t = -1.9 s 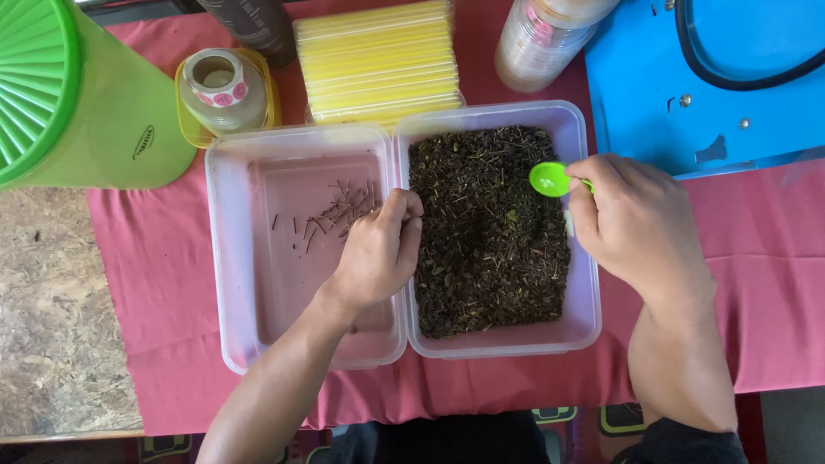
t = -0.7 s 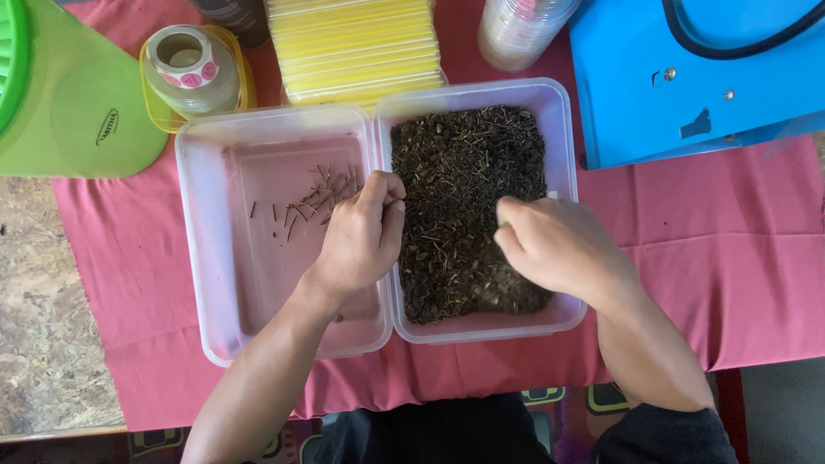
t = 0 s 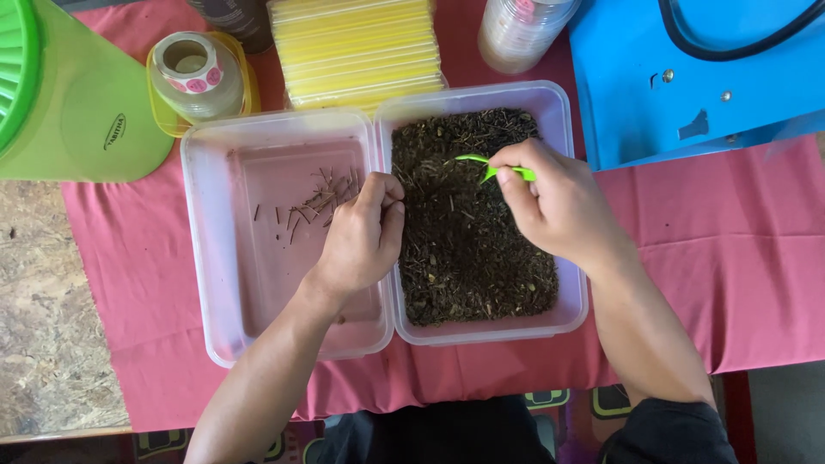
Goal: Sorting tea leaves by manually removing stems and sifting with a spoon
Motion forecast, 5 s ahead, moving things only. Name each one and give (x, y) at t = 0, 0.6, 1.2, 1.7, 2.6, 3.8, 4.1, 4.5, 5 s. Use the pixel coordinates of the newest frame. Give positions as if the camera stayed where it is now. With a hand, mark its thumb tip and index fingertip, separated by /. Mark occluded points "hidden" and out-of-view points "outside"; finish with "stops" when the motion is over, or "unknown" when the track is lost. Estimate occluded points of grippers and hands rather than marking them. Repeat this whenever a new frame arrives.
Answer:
green plastic spoon: (494, 168) (476, 192) (484, 155) (476, 171) (476, 184) (517, 143) (528, 146) (491, 184) (510, 182)
left hand: (397, 206)/(400, 195) (396, 206)/(397, 194) (399, 206)/(400, 195) (406, 208)/(411, 188) (416, 205)/(416, 202) (385, 190)/(392, 222) (404, 196)/(409, 208) (399, 192)/(407, 206) (403, 200)/(406, 201)
right hand: (501, 166)/(492, 167) (492, 198)/(479, 194) (500, 168)/(489, 160) (487, 171)/(479, 167) (495, 175)/(484, 176) (526, 154)/(519, 149) (537, 155)/(535, 152) (500, 189)/(503, 193) (525, 171)/(520, 179)

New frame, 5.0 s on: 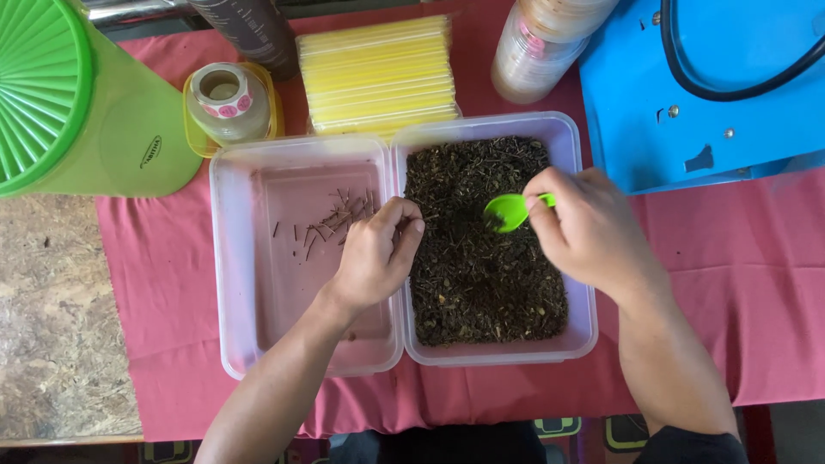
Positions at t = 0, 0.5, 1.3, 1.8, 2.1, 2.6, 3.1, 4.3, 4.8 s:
green plastic spoon: (520, 208) (509, 218) (489, 220) (484, 225) (484, 225) (489, 216) (487, 213) (491, 224) (491, 215)
thin brown tea stem: (431, 219) (430, 220) (437, 226) (441, 232) (443, 234) (435, 222) (436, 221) (432, 213) (385, 200)
left hand: (416, 222)/(418, 223) (417, 222)/(419, 228) (426, 231)/(427, 226) (431, 228)/(434, 227) (431, 232)/(433, 230) (420, 228)/(423, 224) (424, 224)/(426, 229) (419, 219)/(421, 225) (374, 213)/(374, 210)
right hand: (534, 197)/(529, 205) (528, 208)/(523, 215) (506, 205)/(500, 209) (501, 208)/(495, 213) (503, 207)/(497, 213) (501, 204)/(498, 215) (498, 208)/(496, 216) (507, 229)/(501, 229) (508, 215)/(501, 217)

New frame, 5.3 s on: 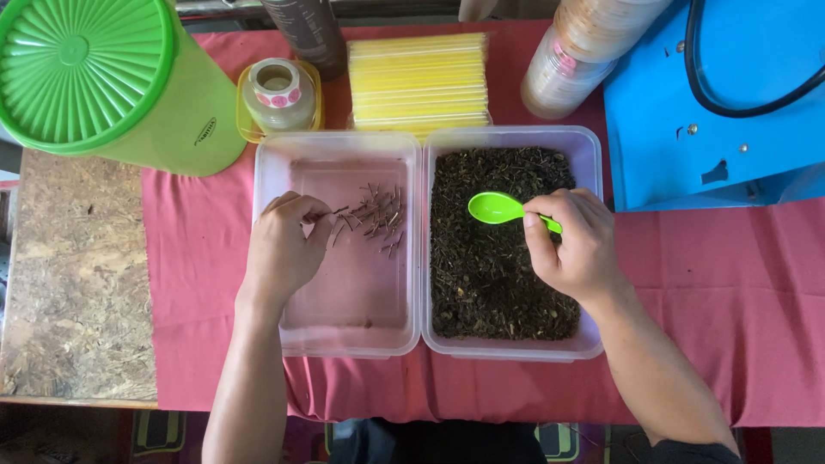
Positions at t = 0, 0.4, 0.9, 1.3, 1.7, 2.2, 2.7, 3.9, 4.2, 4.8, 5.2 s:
green plastic spoon: (513, 210) (512, 207) (496, 223) (515, 198) (520, 192) (525, 209) (536, 210) (515, 194) (510, 202) (497, 203) (503, 220)
left hand: (327, 218)/(328, 219) (366, 216)/(373, 210) (447, 204)/(444, 201) (442, 203)/(443, 200) (447, 212)/(446, 207) (458, 216)/(455, 216) (443, 231)/(447, 229) (452, 226)/(449, 228) (450, 220)/(446, 239) (431, 210)/(436, 212) (430, 209)/(436, 212)
right hand: (530, 209)/(524, 210) (526, 205)/(523, 207) (511, 233)/(500, 232) (527, 210)/(520, 207) (532, 204)/(527, 194) (537, 203)/(533, 206) (558, 195)/(548, 197) (524, 214)/(516, 209) (522, 218)/(515, 213) (504, 222)/(496, 222) (517, 232)/(504, 236)

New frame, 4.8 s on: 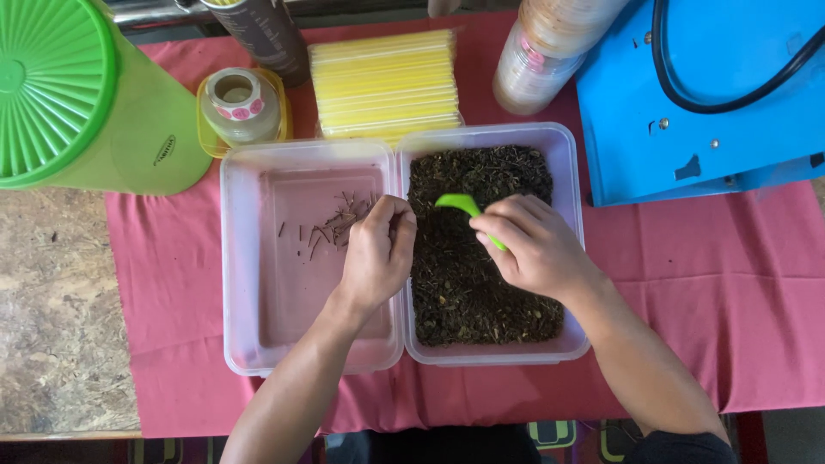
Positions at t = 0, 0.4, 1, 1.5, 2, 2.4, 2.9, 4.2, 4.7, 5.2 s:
green plastic spoon: (472, 209) (479, 226) (493, 210) (481, 245) (476, 233) (463, 241) (484, 221) (483, 223) (490, 213) (492, 227)
thin brown tea stem: hidden hidden hidden hidden hidden hidden (446, 237) (444, 233) (436, 225) (436, 219)
left hand: (407, 217)/(412, 219) (406, 216)/(413, 219) (408, 219)/(413, 218) (409, 218)/(413, 232) (411, 216)/(413, 229) (413, 217)/(415, 229) (423, 224)/(425, 226) (431, 230)/(427, 236) (425, 225)/(426, 231) (425, 223)/(428, 223)
right hand: (480, 228)/(472, 228) (494, 237)/(482, 242) (507, 216)/(498, 217) (496, 242)/(493, 253) (490, 238)/(476, 239) (477, 233)/(465, 239) (503, 210)/(493, 214) (502, 213)/(491, 214) (512, 204)/(501, 207) (504, 234)/(496, 241)

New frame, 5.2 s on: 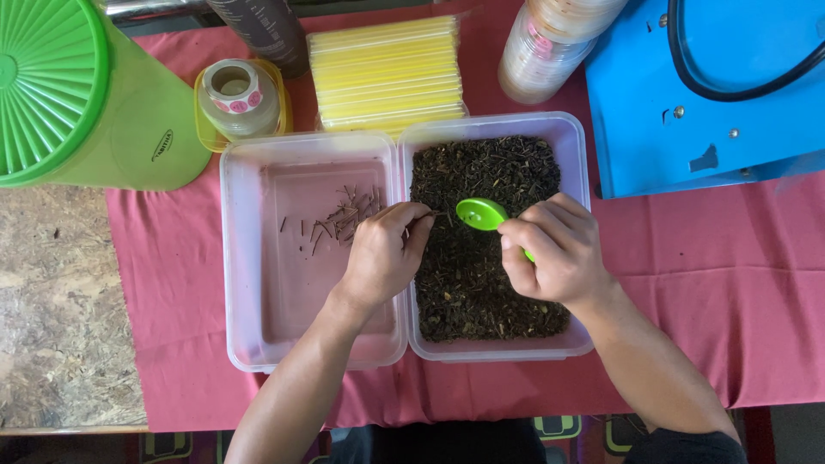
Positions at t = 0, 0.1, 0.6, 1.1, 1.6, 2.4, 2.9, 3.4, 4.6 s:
green plastic spoon: (498, 222) (494, 225) (496, 224) (491, 217) (487, 220) (490, 211) (487, 214) (485, 217) (473, 214)
thin brown tea stem: (440, 214) (440, 213) (444, 218) (441, 217) (440, 218) (439, 218) (443, 222) (444, 228) (460, 226)
left hand: (428, 218)/(432, 218) (429, 219)/(432, 217) (434, 225)/(435, 221) (432, 225)/(435, 221) (432, 224)/(433, 222) (429, 224)/(432, 222) (437, 227)/(435, 227) (437, 232)/(436, 225) (451, 226)/(461, 215)
right hand: (510, 229)/(501, 237) (509, 230)/(502, 238) (512, 227)/(501, 229) (509, 221)/(496, 223) (509, 222)/(492, 221) (510, 217)/(495, 216) (503, 220)/(492, 218) (497, 215)/(487, 219) (481, 224)/(467, 221)

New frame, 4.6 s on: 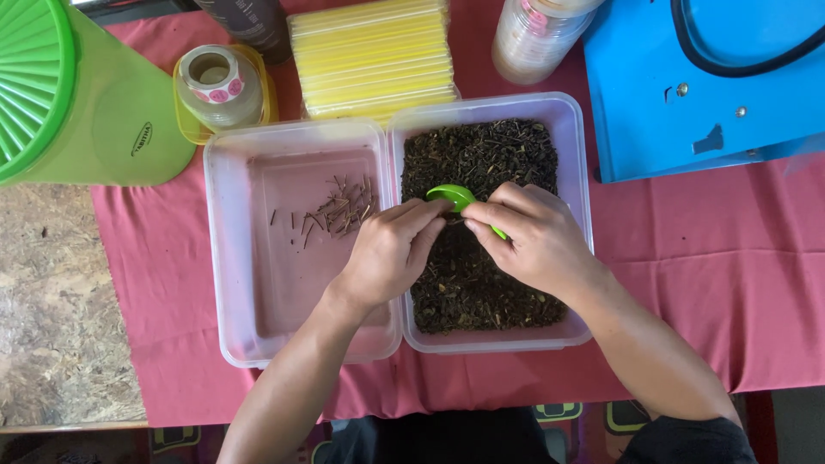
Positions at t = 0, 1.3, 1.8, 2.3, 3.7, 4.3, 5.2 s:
green plastic spoon: (467, 204) (468, 202) (477, 198) (511, 193) (489, 193) (495, 189) (496, 193)
thin brown tea stem: (452, 217) (439, 215) (310, 215) hidden hidden hidden hidden
left hand: (444, 216)/(453, 205) (425, 211)/(435, 207) (295, 221)/(302, 211) (394, 225)/(401, 209) (431, 203)/(436, 196) (442, 204)/(435, 205) (432, 198)/(432, 202)
right hand: (475, 214)/(460, 210) (476, 209)/(467, 203) (486, 206)/(476, 202) (515, 184)/(515, 187) (506, 183)/(500, 189) (515, 178)/(508, 184) (516, 186)/(510, 188)

